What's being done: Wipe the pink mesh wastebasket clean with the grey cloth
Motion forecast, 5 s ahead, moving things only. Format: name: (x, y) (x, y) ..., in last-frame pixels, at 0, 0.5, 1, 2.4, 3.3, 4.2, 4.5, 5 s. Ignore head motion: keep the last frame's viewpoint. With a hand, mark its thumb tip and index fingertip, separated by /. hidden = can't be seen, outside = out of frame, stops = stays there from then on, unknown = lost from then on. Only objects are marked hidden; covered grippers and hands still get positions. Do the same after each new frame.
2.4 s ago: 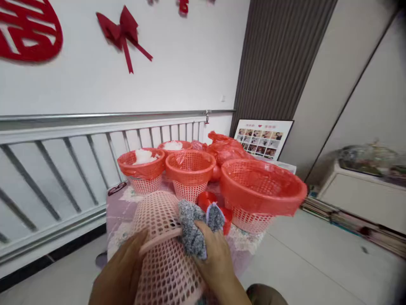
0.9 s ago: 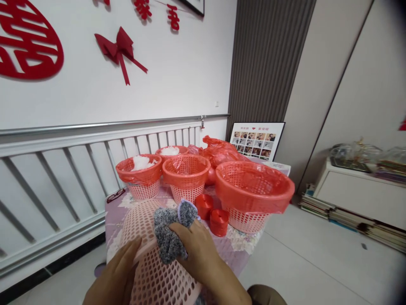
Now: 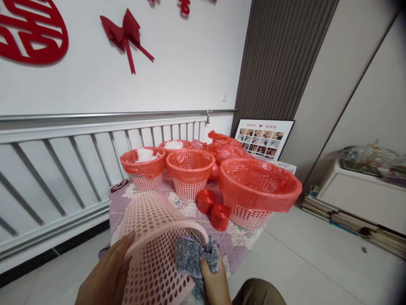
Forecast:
pink mesh wastebasket: (159, 246) (170, 243) (154, 245) (169, 237) (142, 220) (151, 231) (134, 233) (138, 228)
grey cloth: (195, 256) (209, 221) (180, 224) (208, 220) (183, 217) (188, 220) (160, 208) (168, 224)
left hand: (126, 258)/(130, 237) (132, 270)/(133, 250) (137, 248)/(143, 231) (132, 257)/(134, 242) (124, 236)/(133, 218) (125, 240)/(125, 224) (105, 236)/(112, 225) (102, 241)/(108, 236)
right hand: (202, 255)/(206, 242) (211, 236)/(205, 217) (184, 243)/(173, 222) (210, 228)/(207, 211) (178, 227)/(179, 212) (191, 229)/(187, 211) (162, 223)/(156, 206) (171, 224)/(176, 211)

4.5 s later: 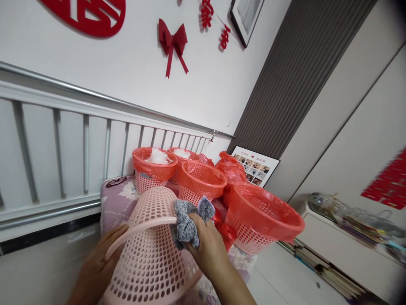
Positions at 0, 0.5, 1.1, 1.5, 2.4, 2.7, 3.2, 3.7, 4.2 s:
pink mesh wastebasket: (152, 244) (147, 238) (150, 236) (146, 236) (147, 237) (148, 238) (147, 231) (156, 237) (155, 239)
grey cloth: (189, 220) (188, 239) (192, 232) (186, 228) (189, 238) (185, 232) (171, 270) (196, 246) (193, 245)
left hand: (121, 243)/(125, 230) (106, 248)/(109, 241) (114, 244)/(115, 238) (111, 244)/(114, 241) unknown
right hand: (191, 239)/(186, 218) (193, 240)/(196, 226) (196, 242)/(194, 225) (189, 235)/(190, 218) (194, 250)/(190, 229) (187, 244)/(189, 223) (180, 260)/(185, 250) (199, 249)/(199, 232) (193, 253)/(200, 234)

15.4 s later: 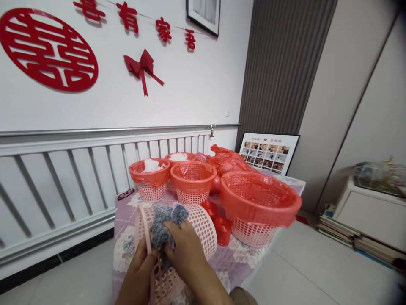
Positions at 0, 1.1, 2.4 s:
grey cloth: (166, 224) (156, 213) (157, 211)
left hand: (157, 242)/(157, 229) (153, 246)/(152, 234) (157, 215)/(159, 211)
right hand: (170, 243)/(164, 224) (155, 227)/(153, 215) (156, 223)/(153, 211)

